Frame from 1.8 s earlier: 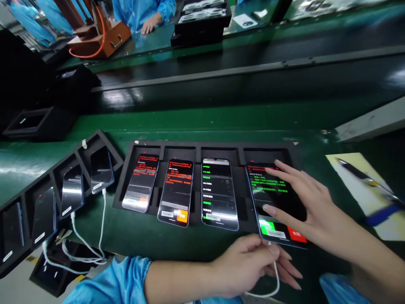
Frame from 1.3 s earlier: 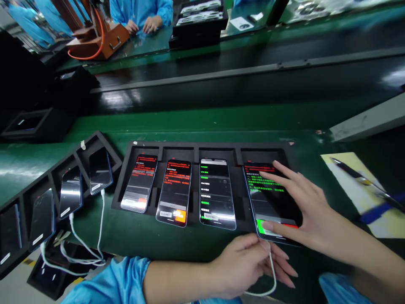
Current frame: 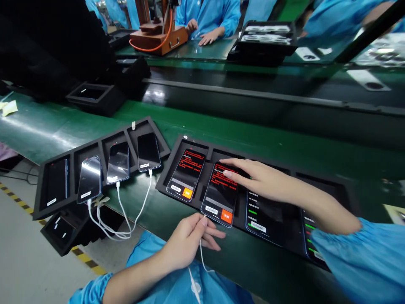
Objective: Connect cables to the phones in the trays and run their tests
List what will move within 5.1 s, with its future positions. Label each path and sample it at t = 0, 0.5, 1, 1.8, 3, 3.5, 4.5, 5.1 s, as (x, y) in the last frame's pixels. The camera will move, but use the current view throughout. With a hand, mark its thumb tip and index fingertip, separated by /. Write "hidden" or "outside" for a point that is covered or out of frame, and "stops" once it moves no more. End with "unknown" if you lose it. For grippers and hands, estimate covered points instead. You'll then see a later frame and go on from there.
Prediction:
white charging cable: (202, 258) (203, 256) (206, 255) (205, 252) (204, 251) (204, 251) (162, 243) (159, 239)
left hand: (210, 215)/(212, 230) (214, 213)/(220, 227) (214, 212)/(223, 227) (211, 215)/(224, 229) (210, 215)/(224, 230) (210, 216)/(223, 231) (168, 198)/(176, 206) (171, 198)/(179, 211)
right hand: (224, 174)/(218, 163) (218, 186)/(214, 162) (214, 189)/(213, 160) (215, 186)/(209, 162) (205, 198)/(207, 175) (207, 203)/(206, 178) (178, 164)/(181, 154) (178, 187)/(179, 160)

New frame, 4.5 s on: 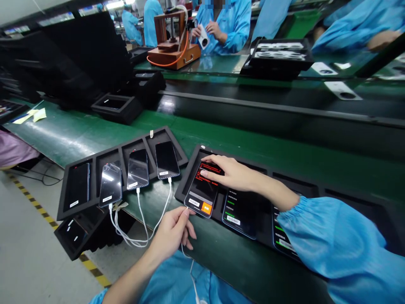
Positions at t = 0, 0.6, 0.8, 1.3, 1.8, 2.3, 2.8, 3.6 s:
white charging cable: (186, 255) (184, 250) (183, 251) (183, 249) (183, 246) stops
right hand: (200, 173)/(200, 163) (198, 197)/(197, 169) (198, 195)/(197, 168) (198, 197)/(197, 168) (197, 192)/(197, 166) (196, 185)/(195, 162) (191, 193)/(189, 166) (190, 198)/(188, 168)

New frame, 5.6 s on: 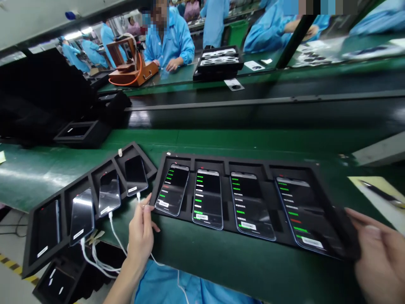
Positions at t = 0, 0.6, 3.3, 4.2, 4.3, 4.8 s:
black foam tray with four phones: (230, 201) (230, 197) (160, 209) stops
left hand: (148, 204)/(153, 206) (149, 206)/(153, 206) (108, 192)/(103, 185) (115, 183)/(110, 179) (107, 187)/(104, 181) (90, 204)/(89, 196)
right hand: (353, 227)/(345, 208) (337, 233)/(319, 218) (209, 193)/(201, 174) (133, 189)/(136, 169) (134, 189)/(135, 171) (132, 191)/(133, 175)

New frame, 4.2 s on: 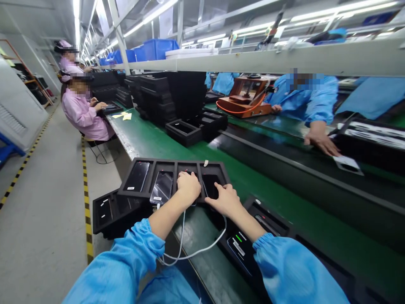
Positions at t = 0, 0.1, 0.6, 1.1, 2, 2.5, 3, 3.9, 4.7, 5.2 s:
left hand: (198, 183)/(192, 175) (194, 181)/(189, 174) (173, 182)/(172, 175) (171, 180)/(170, 179) (188, 196)/(189, 179) (191, 179)/(190, 169) (174, 184)/(175, 177) (170, 199)/(170, 179) (188, 191)/(193, 181) (164, 182)/(170, 176)
right hand: (206, 199)/(214, 184) (208, 200)/(214, 185) (210, 201)/(213, 187) (222, 198)/(219, 192) (270, 210)/(261, 195) unknown

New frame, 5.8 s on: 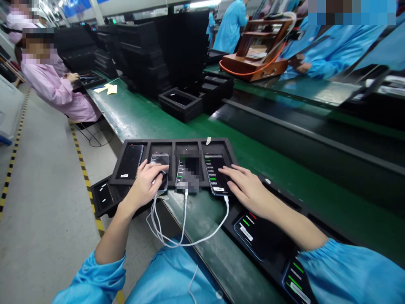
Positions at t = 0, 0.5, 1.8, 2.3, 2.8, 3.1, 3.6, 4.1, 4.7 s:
left hand: (159, 174)/(167, 169) (170, 173)/(179, 165) (144, 176)/(153, 167) (145, 181)/(155, 173) (247, 287)/(261, 294) outside outside unknown
right hand: (229, 182)/(218, 173) (220, 183)/(209, 175) (204, 182)/(193, 173) (232, 191)/(218, 178) outside outside outside outside outside

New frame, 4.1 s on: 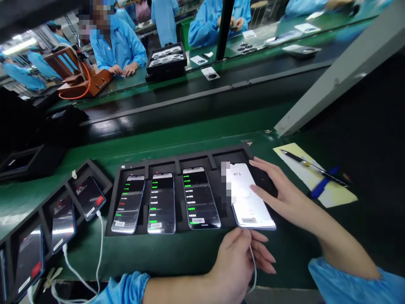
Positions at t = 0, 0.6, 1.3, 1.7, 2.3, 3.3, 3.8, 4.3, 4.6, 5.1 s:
white charging cable: (255, 270) (253, 269) (252, 272) (237, 290) (195, 281) (196, 281) hidden hidden hidden hidden
left hand: (251, 229)/(263, 241) (251, 227)/(262, 242) (249, 226)/(259, 245) (231, 236)/(242, 259) (188, 230)/(206, 239) (197, 244)/(213, 239) (121, 255)/(126, 243) (17, 289)/(13, 280) (8, 297)/(5, 288) (32, 291)/(34, 282)
right hand: (252, 184)/(247, 164) (252, 197)/(253, 171) (265, 206)/(261, 174) (262, 189)/(257, 168) (185, 179)/(184, 169) (192, 204)/(183, 174) (163, 186)/(161, 174) (88, 224)/(92, 212) (88, 225)/(94, 208) (108, 201)/(112, 185)

